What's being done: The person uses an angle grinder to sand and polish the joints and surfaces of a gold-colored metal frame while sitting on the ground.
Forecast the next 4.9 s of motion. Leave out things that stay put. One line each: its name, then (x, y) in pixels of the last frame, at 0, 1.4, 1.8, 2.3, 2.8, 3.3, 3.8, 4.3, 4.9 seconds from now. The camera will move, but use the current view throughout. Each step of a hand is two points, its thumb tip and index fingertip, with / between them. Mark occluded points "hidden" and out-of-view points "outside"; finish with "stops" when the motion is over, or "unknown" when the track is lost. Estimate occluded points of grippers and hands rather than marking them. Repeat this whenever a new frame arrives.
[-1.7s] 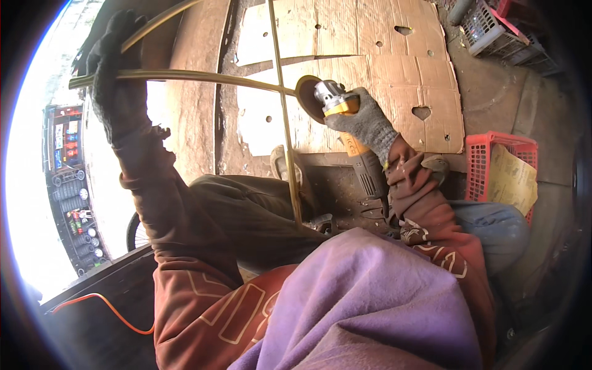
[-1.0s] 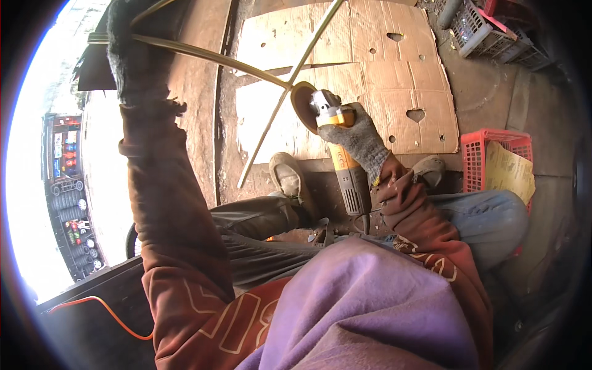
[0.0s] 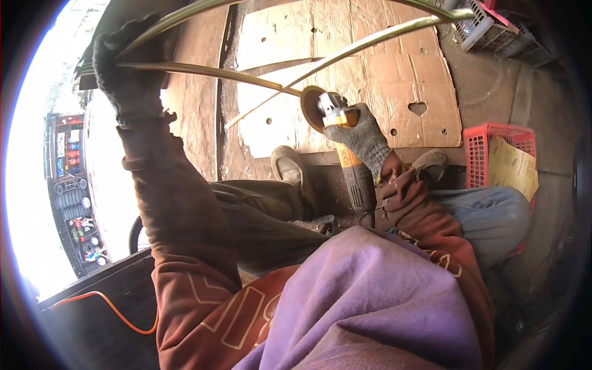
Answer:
gold metal tube frame: (280, 89) (276, 92) (278, 93) (285, 80) (289, 74) (294, 80) (295, 84) (294, 87) (287, 92)
orange and gray angle grinder: (347, 154) (335, 151) (335, 148) (342, 145) (338, 146) (346, 149) (350, 146) (350, 148) (346, 144)
left hand: (137, 31)/(148, 25) (122, 68)/(131, 62) (116, 68)/(123, 48) (133, 32)/(142, 17) (148, 8)/outside (151, 13)/(156, 8) (150, 18)/(147, 15) (141, 36)/(142, 29) (135, 48)/(136, 41)
right hand: (322, 130)/(341, 113) (310, 126)/(333, 100) (311, 124)/(334, 98) (318, 119)/(338, 102) (319, 119)/(335, 104) (325, 124)/(341, 107) (325, 119)/(343, 99) (324, 121)/(341, 95) (322, 123)/(342, 101)

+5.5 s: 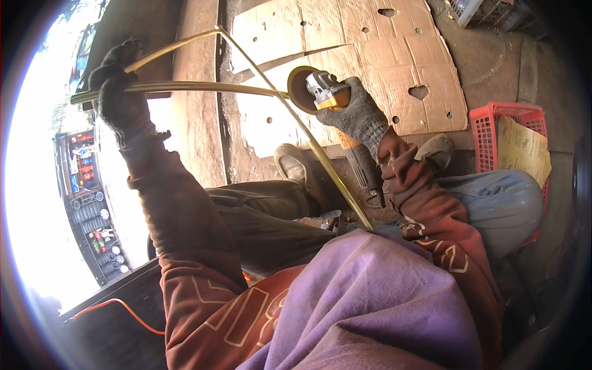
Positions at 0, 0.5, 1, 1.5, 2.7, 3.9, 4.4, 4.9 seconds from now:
orange and gray angle grinder: (347, 140) (343, 149) (350, 152) (338, 152) (349, 162) (352, 172) (350, 173) (351, 160)
left hand: (121, 78)/(121, 70) (117, 83)/(117, 68) (123, 74)/(123, 67) (128, 75)/(129, 76) (131, 81)/(133, 82) (128, 80)/(129, 72) (110, 73)/(120, 50) (110, 63)/(125, 42)
right hand: (317, 118)/(338, 92) (318, 126)/(341, 98) (324, 130)/(342, 104) (310, 129)/(330, 102) (328, 137)/(346, 110) (329, 153)/(344, 127) (331, 152)/(342, 130) (332, 132)/(347, 114)

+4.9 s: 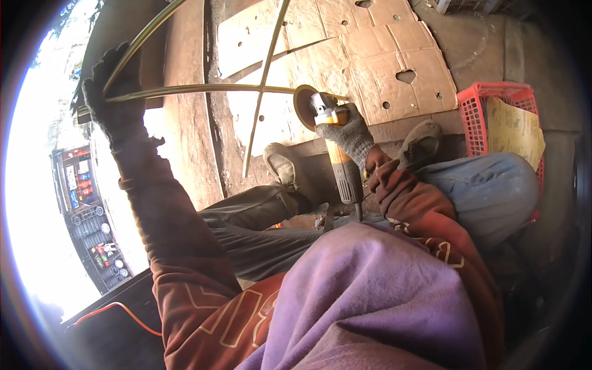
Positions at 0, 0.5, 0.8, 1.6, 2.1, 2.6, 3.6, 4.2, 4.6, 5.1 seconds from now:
gold metal tube frame: (262, 89) (255, 88) (253, 94) (226, 103) (226, 116) (223, 103) (226, 78) (216, 88) (219, 84) (216, 103)
orange and gray angle grinder: (337, 153) (341, 151) (347, 150) (325, 162) (307, 156) (307, 150) (295, 133) (311, 127) stops
left hand: (98, 79)/(111, 58) (107, 86)/(112, 79) (114, 95)/(113, 84) (97, 131)/(104, 119) (97, 160)/(102, 152) (96, 126)/(101, 121) (90, 86)/(98, 81) (92, 91)/(97, 88) (92, 87)/(97, 82) (98, 112)/(103, 113)
right hand: (315, 127)/(330, 108) (317, 128)/(333, 107) (323, 123)/(337, 109) (306, 141)/(318, 118) (284, 134)/(295, 118) (285, 124)/(298, 115) (278, 107)/(292, 91) (296, 103)/(305, 97) (305, 101)/(310, 100) (310, 103)/(313, 103)

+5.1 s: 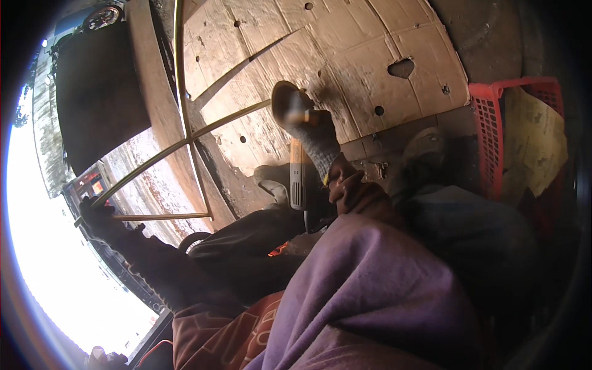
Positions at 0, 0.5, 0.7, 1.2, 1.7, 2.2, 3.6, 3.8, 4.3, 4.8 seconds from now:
orange and gray angle grinder: (297, 153) (274, 173) (269, 176) (277, 171) (306, 147) (298, 156) (311, 150) (309, 153) (315, 154) (298, 163)
left hand: (84, 201)/(89, 195) (82, 208)/(86, 199) (81, 210)/(83, 196) (77, 203)/(83, 194) (77, 202)/(78, 190) (76, 198)/(77, 183) (83, 205)/(84, 186) (81, 202)/(82, 184) (83, 206)/(83, 188) (95, 202)/(96, 190)
right hand: (287, 124)/(292, 121) (255, 148)/(260, 147) (256, 144)/(261, 141) (266, 143)/(278, 127) (295, 118)/(302, 116) (284, 131)/(291, 125) (299, 119)/(303, 115) (291, 128)/(297, 125) (296, 131)/(302, 124) (279, 153)/(294, 134)

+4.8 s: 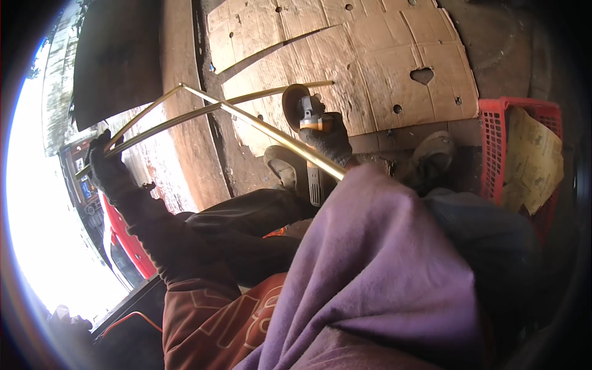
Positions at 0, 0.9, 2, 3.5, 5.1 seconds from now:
gold metal tube frame: (222, 105) (220, 108) (228, 105) (234, 101) (217, 109)
orange and gray angle grinder: (314, 145) (319, 145) (321, 152) (321, 150) (292, 154)
left hand: (99, 146)/(103, 135) (101, 149)/(101, 139) (93, 146)/(96, 137) (78, 157)/(85, 126) (103, 128)/(98, 129)
right hand: (298, 131)/(314, 118) (306, 120)/(315, 116) (301, 127)/(317, 109) (302, 125)/(320, 109) (285, 127)/(306, 111)

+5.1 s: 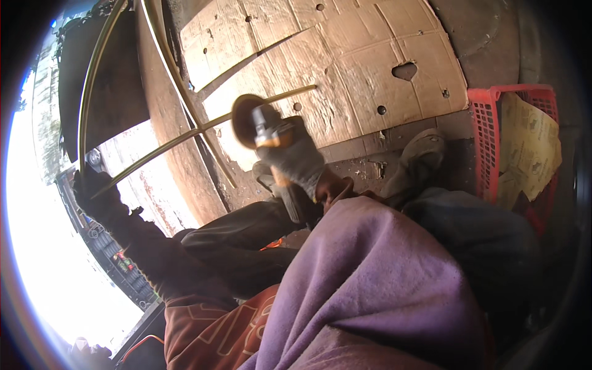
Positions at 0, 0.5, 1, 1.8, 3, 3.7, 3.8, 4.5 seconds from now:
gold metal tube frame: (200, 129) (199, 130) (197, 130) (198, 123) (206, 121) (209, 115) (208, 116) (202, 123)
orange and gray angle grinder: (278, 170) (312, 143) (309, 139) (281, 166) (264, 184) (306, 156) (301, 162) (291, 176)
left hand: (91, 167)/(87, 168) (92, 167)/(88, 169) (79, 182)/(82, 175) (87, 174)/(90, 166) (89, 175)/(88, 163) (91, 176)/(93, 169) (91, 175)/(92, 169) (79, 188)/(77, 183)
right hand: (268, 145)/(288, 124) (302, 117)/(314, 110) (305, 113)/(311, 114) (270, 139)/(284, 126) (245, 156)/(252, 142) (287, 134)/(305, 114) (279, 139)/(299, 120) (263, 153)/(286, 118)

